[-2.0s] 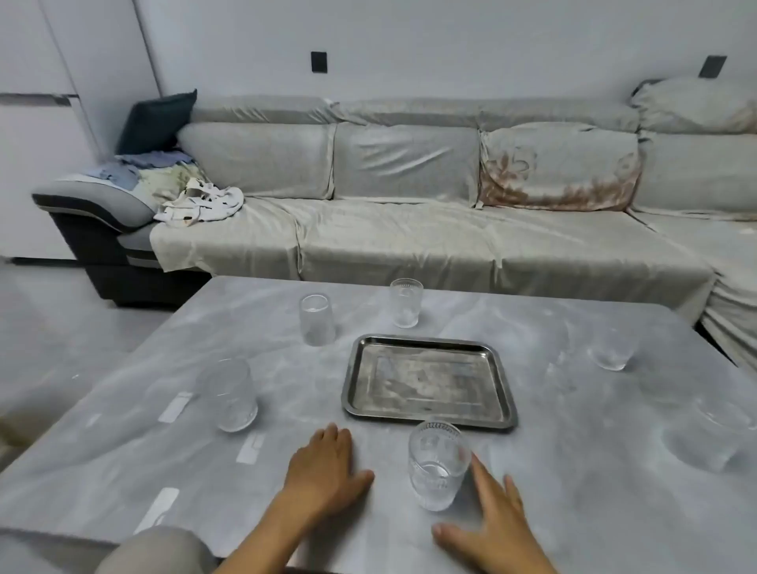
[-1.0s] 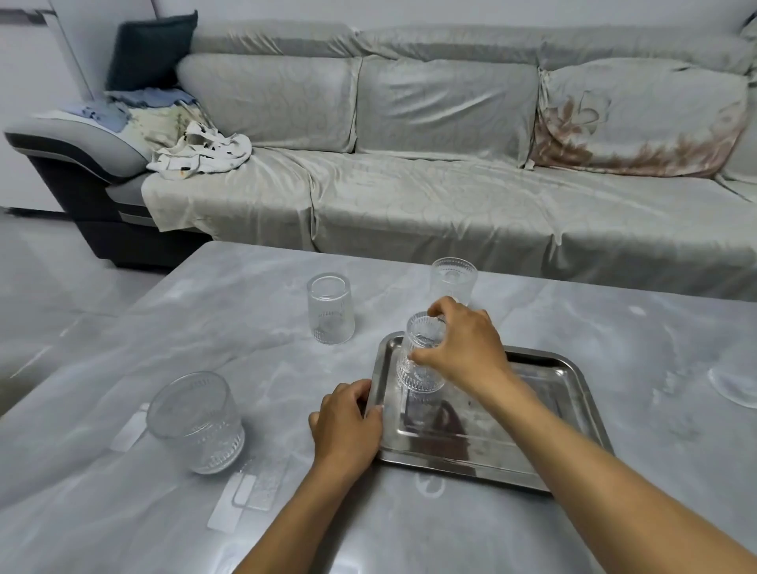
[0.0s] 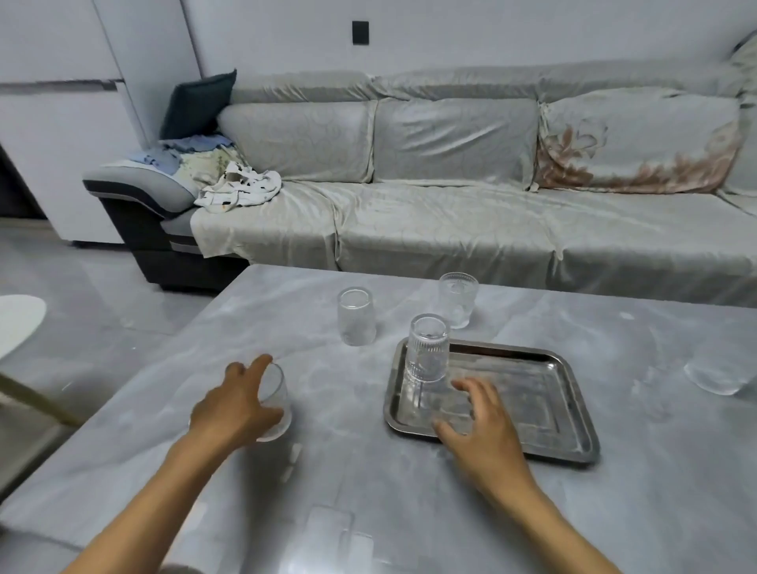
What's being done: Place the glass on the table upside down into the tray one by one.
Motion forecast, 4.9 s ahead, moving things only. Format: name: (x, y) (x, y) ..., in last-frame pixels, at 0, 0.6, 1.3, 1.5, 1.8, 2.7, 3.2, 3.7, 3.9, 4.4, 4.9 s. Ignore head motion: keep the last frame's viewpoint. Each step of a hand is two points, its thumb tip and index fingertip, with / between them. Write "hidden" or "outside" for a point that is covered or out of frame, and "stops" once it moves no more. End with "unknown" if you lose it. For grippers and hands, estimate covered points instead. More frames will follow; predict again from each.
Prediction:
clear ribbed glass: (267, 402) (475, 378) (473, 350) stops
clear ribbed glass: (356, 316) (356, 316) (356, 316) (356, 316) (356, 316) (449, 348) (542, 363) (522, 357) stops
left hand: (281, 412)/(264, 361) (495, 423)/(468, 347) (397, 369)/(398, 373) (398, 368)/(398, 374) (364, 333)/(347, 309) (497, 382)/(452, 322) (407, 392)/(400, 382) (401, 397)/(404, 381) (410, 387)/(405, 358) (605, 436)/(592, 379) (495, 407)/(495, 374)
right hand: (433, 423)/(450, 388) (481, 357)/(444, 360) (453, 365)/(485, 331) (451, 368)/(485, 331) (462, 393)/(496, 349) (464, 371)/(489, 311) (518, 378)/(552, 345) (499, 376)/(534, 340) (523, 386)/(565, 352) outside outside

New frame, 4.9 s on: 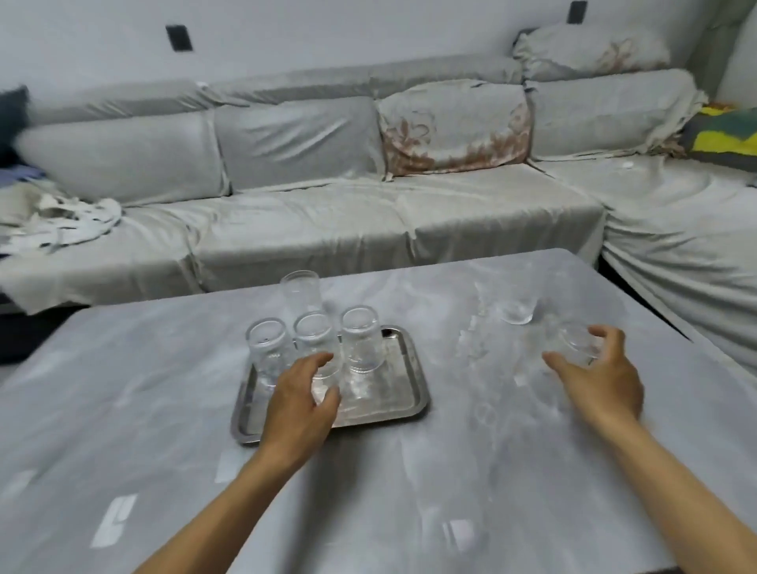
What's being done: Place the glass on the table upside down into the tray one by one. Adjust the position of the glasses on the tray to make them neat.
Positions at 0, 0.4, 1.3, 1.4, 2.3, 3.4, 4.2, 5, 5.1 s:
clear ribbed glass: (576, 352) (314, 365) (266, 385) stops
clear ribbed glass: (302, 292) (302, 292) (302, 292) (302, 292) (288, 259) (319, 377) (322, 384) stops
clear ribbed glass: (517, 298) (517, 298) (517, 298) (517, 298) (517, 298) (517, 298) (517, 298) (505, 303) (482, 319)
left hand: (324, 390)/(322, 359) (232, 429)/(244, 426) (213, 386)/(218, 373) (228, 328)/(231, 315) (285, 276)/(284, 276) (258, 393)/(261, 364) (276, 387)/(275, 345) (369, 335)/(365, 300) (362, 335)/(358, 300)
right hand: (531, 351)/(572, 330) (285, 393)/(312, 343) (253, 391)/(279, 339) (273, 385)/(293, 341) (330, 309)/(335, 314) (311, 401)/(328, 352) (345, 376)/(365, 333) (508, 303)/(510, 308) (496, 300)/(499, 308)

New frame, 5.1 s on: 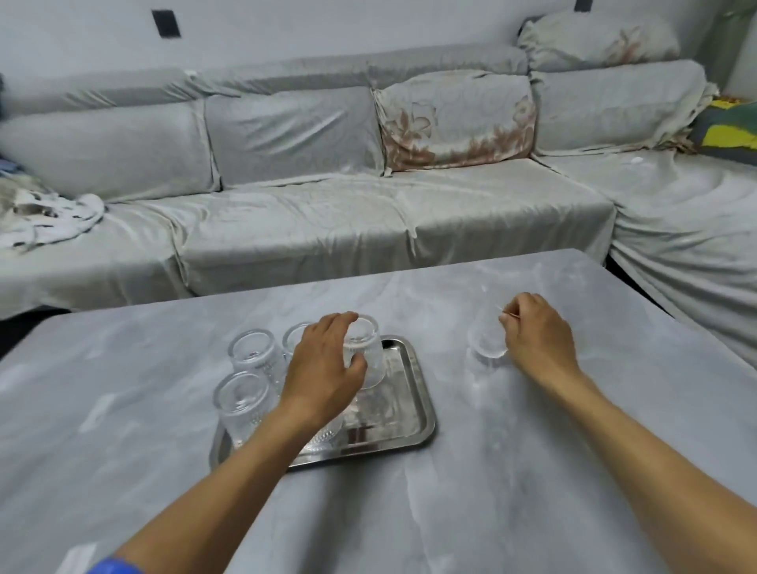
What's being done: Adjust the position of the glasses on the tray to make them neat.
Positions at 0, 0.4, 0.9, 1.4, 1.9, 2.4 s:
clear ribbed glass: (491, 331) (346, 359) (382, 391) (365, 393) stops
left hand: (357, 355)/(353, 313) (366, 395)/(318, 317) (256, 412)/(242, 376) (246, 451)/(229, 414) (237, 454)/(226, 409) (232, 444)/(240, 367)
right hand: (508, 312)/(511, 321) (389, 369)/(398, 353) (351, 431)/(385, 369) (346, 430)/(376, 362) (378, 436)/(377, 357) (395, 416)/(374, 342)

